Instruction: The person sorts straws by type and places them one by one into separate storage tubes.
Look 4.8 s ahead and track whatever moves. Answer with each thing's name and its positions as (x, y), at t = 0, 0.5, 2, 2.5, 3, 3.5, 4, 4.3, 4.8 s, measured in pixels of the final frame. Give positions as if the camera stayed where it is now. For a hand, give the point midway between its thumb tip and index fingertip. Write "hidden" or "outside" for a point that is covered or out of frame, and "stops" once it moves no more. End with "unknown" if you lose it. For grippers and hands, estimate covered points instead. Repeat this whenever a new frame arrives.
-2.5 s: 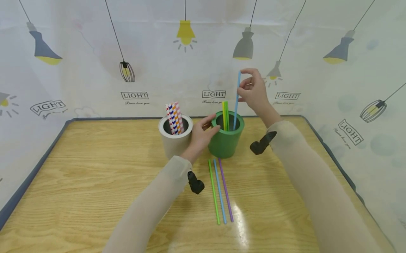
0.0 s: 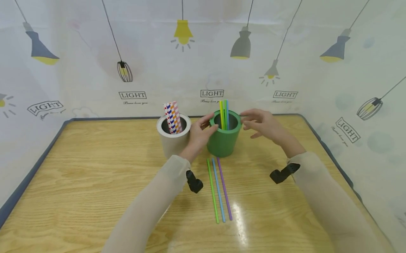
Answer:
purple plastic straw: (225, 188) (225, 188) (224, 188) (228, 188) (231, 188) (233, 187) (237, 183) (239, 180) (244, 170)
right hand: (241, 118) (242, 138) (218, 163) (221, 164) (220, 164) (221, 163) (226, 159) (228, 155) (236, 145)

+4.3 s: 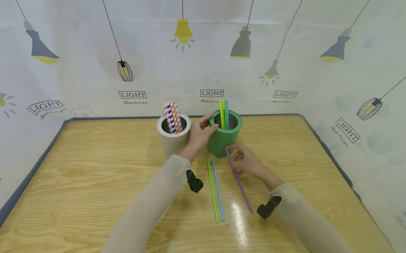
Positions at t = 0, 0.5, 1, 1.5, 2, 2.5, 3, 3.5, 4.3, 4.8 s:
purple plastic straw: (239, 180) (244, 170) (251, 154) (250, 134) (244, 104) (241, 90) (239, 101) (236, 108) (229, 114) (228, 114)
right hand: (228, 155) (236, 145) (245, 128) (245, 109) (243, 81) (244, 68) (240, 86) (237, 97) (229, 106) (230, 103)

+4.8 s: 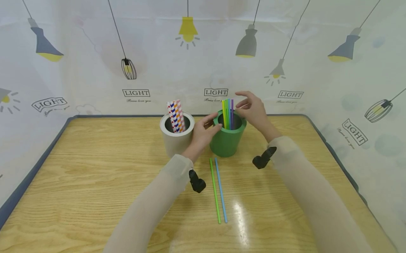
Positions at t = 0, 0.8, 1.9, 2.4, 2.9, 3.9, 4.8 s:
blue plastic straw: (221, 190) (221, 190) (221, 190) (221, 190) (223, 190) (226, 191) (234, 162)
right hand: (235, 103) (245, 130) (220, 166) (218, 167) (218, 168) (219, 171) (236, 145)

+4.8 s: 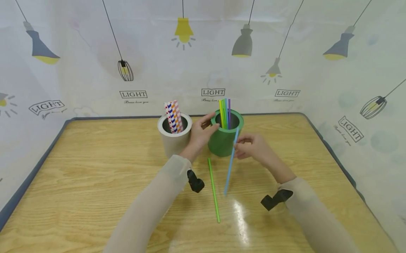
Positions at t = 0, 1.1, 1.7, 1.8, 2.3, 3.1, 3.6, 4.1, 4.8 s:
blue plastic straw: (232, 161) (239, 104) (238, 97) (238, 99) (236, 110) (232, 114) stops
right hand: (233, 144) (240, 90) (239, 87) (238, 91) (236, 108) (232, 112) (239, 116) (242, 132) (227, 159)

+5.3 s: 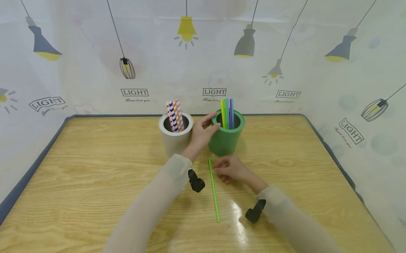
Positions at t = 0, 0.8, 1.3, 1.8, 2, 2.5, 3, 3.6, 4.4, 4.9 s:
green plastic straw: (214, 190) (213, 190) (213, 190) (221, 184) (222, 184) (225, 184) (235, 177) (243, 162) (240, 121) (236, 96)
right hand: (215, 168) (210, 168) (210, 169) (211, 170) (212, 170) (215, 171) (227, 160) (236, 142) (236, 100) (236, 83)

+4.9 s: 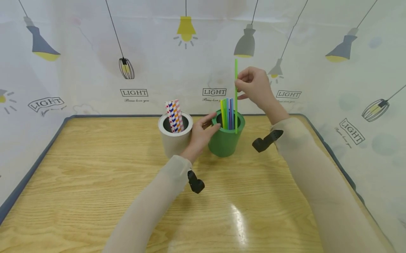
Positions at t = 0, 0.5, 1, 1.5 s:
green plastic straw: (236, 96) (238, 93) (238, 96) (236, 108)
right hand: (236, 84) (237, 82) (238, 87) (236, 104)

